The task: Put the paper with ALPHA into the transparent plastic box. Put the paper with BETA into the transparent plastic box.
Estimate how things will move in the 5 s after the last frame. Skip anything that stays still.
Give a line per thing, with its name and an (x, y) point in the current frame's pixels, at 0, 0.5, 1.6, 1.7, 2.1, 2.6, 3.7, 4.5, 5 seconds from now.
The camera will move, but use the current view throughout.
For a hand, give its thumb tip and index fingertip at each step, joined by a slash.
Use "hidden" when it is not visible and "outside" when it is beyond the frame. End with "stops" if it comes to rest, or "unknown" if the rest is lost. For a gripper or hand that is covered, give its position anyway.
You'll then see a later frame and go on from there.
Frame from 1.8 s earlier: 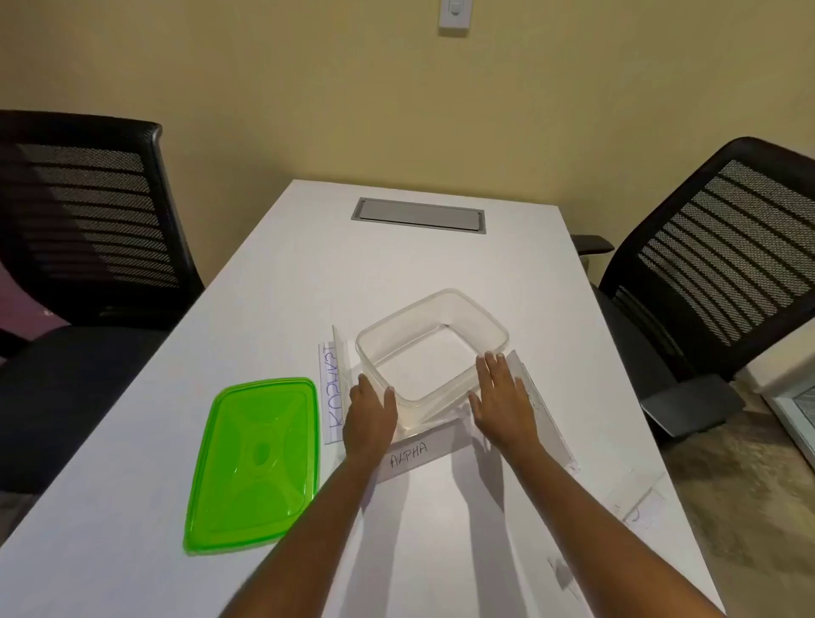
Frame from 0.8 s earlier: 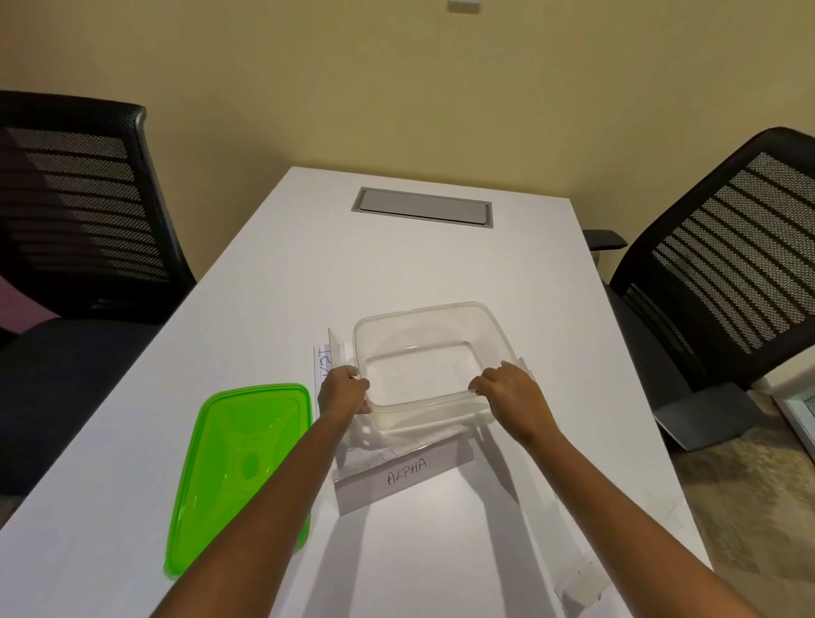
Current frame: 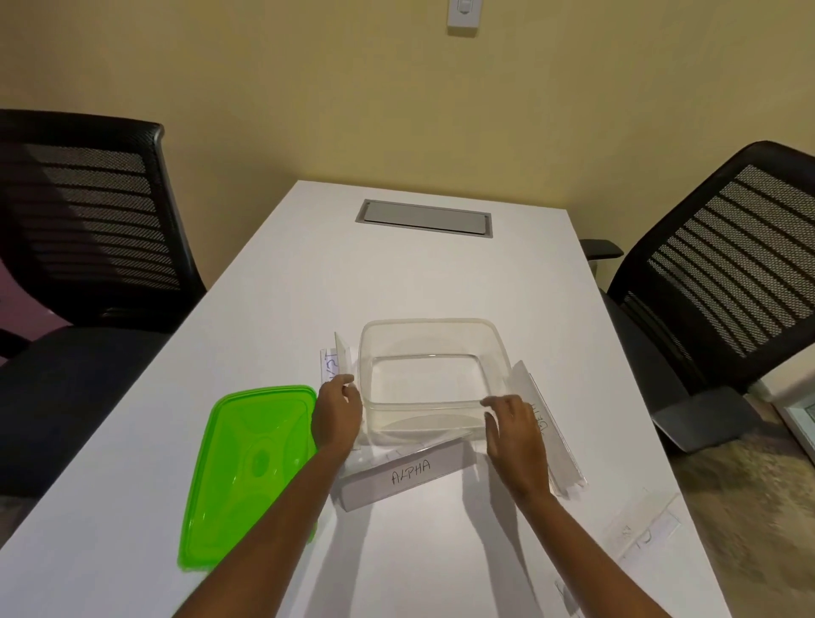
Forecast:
ALPHA name card: (407, 471) (410, 472) (429, 393) (429, 383) (441, 348) (434, 360) (433, 369) (425, 373) (425, 373)
BETA name card: (546, 424) (546, 424) (546, 424) (546, 424) (546, 424) (546, 424) (546, 424) (554, 427) (577, 422)
left hand: (345, 386)/(349, 379) (338, 468)/(318, 466) (351, 389)/(352, 369) (355, 384)/(356, 364) (383, 358)/(391, 351) (394, 348)/(387, 345) (417, 358)/(389, 350) (524, 475)/(514, 446) (539, 434)/(540, 437)
right hand: (491, 419)/(484, 407) (474, 455)/(477, 443) (497, 376)/(501, 351) (499, 366)/(497, 347) (505, 316)/(493, 302) (476, 357)/(483, 341) (486, 355)/(479, 343) (569, 455)/(562, 455) (558, 454)/(549, 456)

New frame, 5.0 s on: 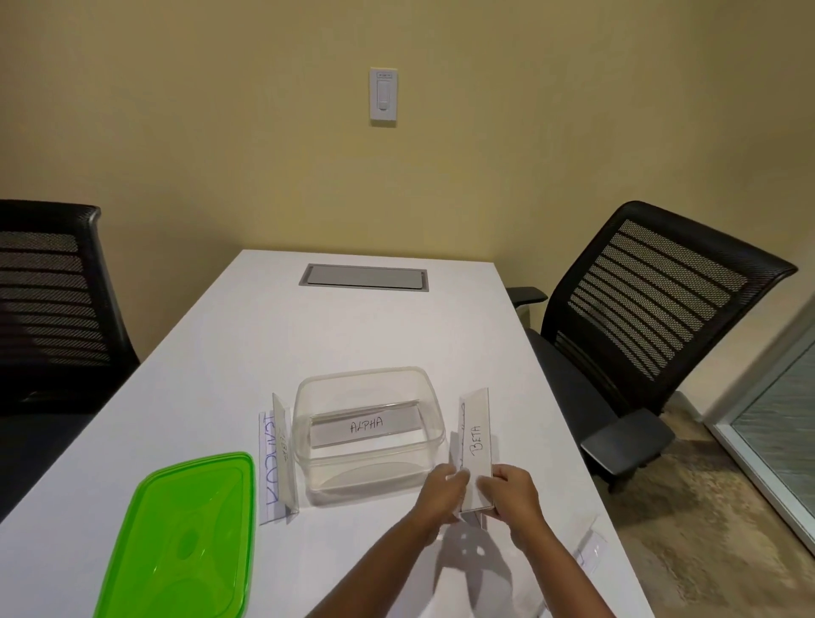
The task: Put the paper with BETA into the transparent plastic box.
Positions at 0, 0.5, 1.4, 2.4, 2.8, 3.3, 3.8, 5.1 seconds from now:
BETA name card: (475, 449) (450, 453) (439, 459) (374, 416) (373, 442) (367, 458) stops
left hand: (465, 470)/(468, 474) (466, 472)/(461, 467) (401, 492)/(421, 430) (313, 422)/(327, 386) (314, 428)/(323, 413) (312, 430)/(319, 418) (306, 436)/(315, 427) (441, 483)/(445, 472)
right hand: (484, 487)/(476, 491) (452, 497)/(436, 480) (470, 486)/(448, 422) (405, 412)/(393, 375) (404, 439)/(391, 401) (399, 431)/(385, 415) (395, 435)/(381, 419) (518, 461)/(515, 461)

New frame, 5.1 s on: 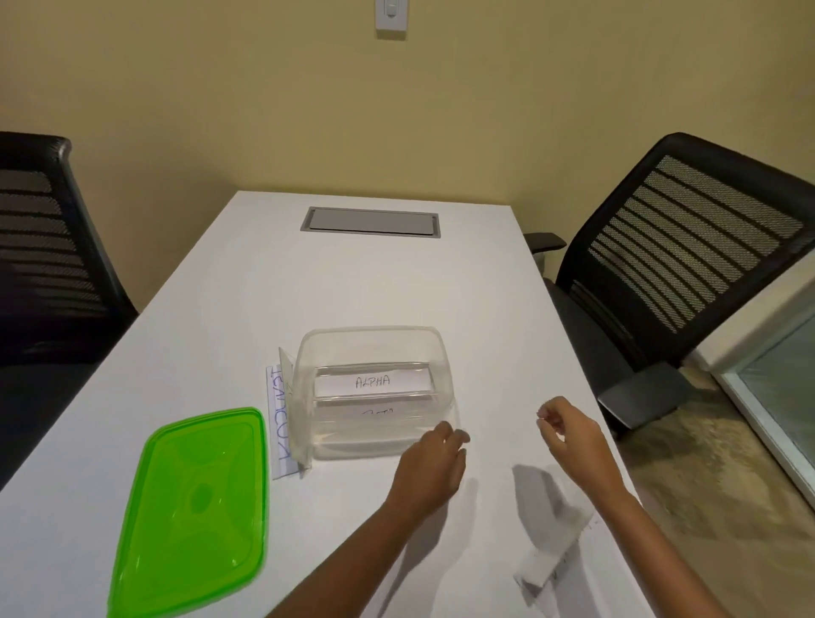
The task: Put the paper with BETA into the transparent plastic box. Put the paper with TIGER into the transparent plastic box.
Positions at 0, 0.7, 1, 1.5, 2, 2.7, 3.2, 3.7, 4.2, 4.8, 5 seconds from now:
TIGER name card: (560, 548) (598, 553) (596, 526) (574, 473) (525, 466) (432, 389) (374, 363) (363, 354) (367, 366) stops
left hand: (462, 444)/(465, 432) (555, 563)/(536, 540) (559, 567)/(525, 519) (521, 514)/(496, 468) (461, 492)/(456, 450) (376, 395)/(357, 375) (337, 390)/(337, 340) (315, 376)/(321, 358) (318, 370)/(326, 362) (323, 368)/(331, 362) (332, 366)/(336, 361)
right hand: (542, 422)/(540, 422) (577, 513)/(588, 513) (583, 513)/(579, 515) (574, 450)/(564, 449) (559, 418)/(557, 410) (483, 367)/(478, 367) (424, 377)/(421, 340) (414, 367)/(411, 342) (413, 379)/(412, 356) (417, 366)/(411, 360) (416, 363)/(407, 356)

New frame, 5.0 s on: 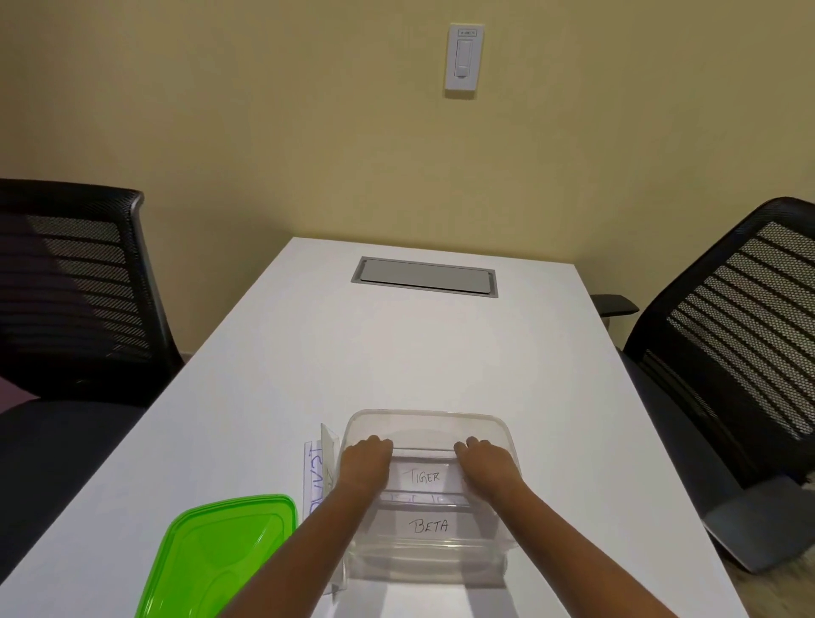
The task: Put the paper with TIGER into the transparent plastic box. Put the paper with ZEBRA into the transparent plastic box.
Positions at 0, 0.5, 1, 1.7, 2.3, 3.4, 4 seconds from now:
TIGER name card: (424, 475) (424, 498) stops
ZEBRA name card: (320, 491) (320, 491) (326, 494) (302, 443) (364, 420) (434, 474) (432, 495)
left hand: (378, 454)/(383, 445) (327, 480)/(331, 452) (327, 575)/(340, 595) (274, 528)/(275, 540) (356, 509)/(380, 505) (375, 483)/(385, 399) (382, 499)/(398, 446)
right hand: (476, 459)/(464, 446) (429, 486)/(419, 474) outside/(409, 598) (387, 536)/(374, 504) (356, 484)/(359, 506) (490, 540)/(468, 465) (497, 524)/(462, 460)

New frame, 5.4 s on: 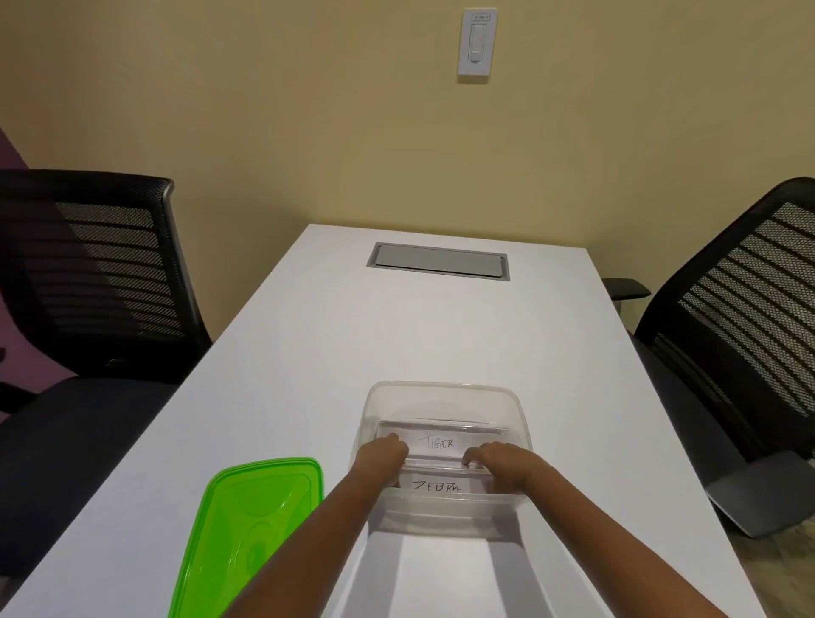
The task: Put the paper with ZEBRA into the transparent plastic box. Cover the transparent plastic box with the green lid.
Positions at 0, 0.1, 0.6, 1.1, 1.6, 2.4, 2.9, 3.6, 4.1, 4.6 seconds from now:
green plastic lid: (251, 544) (251, 544) (251, 544) (251, 544) (262, 559) (254, 457) (327, 409) (444, 387) (446, 424) (445, 428)
left hand: (388, 473)/(393, 454) (393, 476)/(393, 455) (377, 442)/(385, 414) (278, 555)/(263, 512) outside/(261, 568) (224, 531)/(225, 492) (264, 419)/(256, 419) (340, 413)/(345, 402) (366, 443)/(360, 438) (366, 453)/(352, 444)
right hand: (486, 479)/(465, 459) (485, 479)/(465, 458) (456, 439)/(441, 436) (362, 558)/(348, 549) outside/(315, 616) (272, 497)/(260, 492) (415, 393)/(431, 375) (536, 402)/(536, 387) (526, 442)/(537, 427) (524, 445)/(534, 435)

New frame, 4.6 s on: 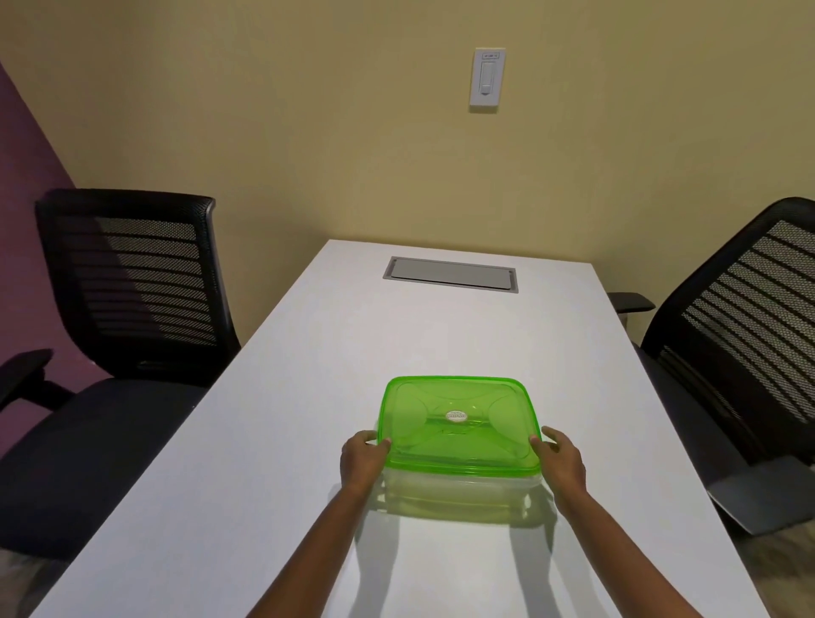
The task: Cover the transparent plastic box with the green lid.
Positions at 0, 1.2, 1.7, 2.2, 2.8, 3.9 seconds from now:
left hand: (386, 441)/(374, 435) (386, 450)/(379, 450) (387, 456)/(388, 461) (389, 414)/(387, 418) (390, 380)/(391, 391) (388, 381)/(389, 384)
right hand: (531, 437)/(541, 430) (526, 460)/(538, 475) (533, 471)/(535, 477) (523, 411)/(519, 426) (513, 382)/(514, 401) (521, 387)/(516, 404)

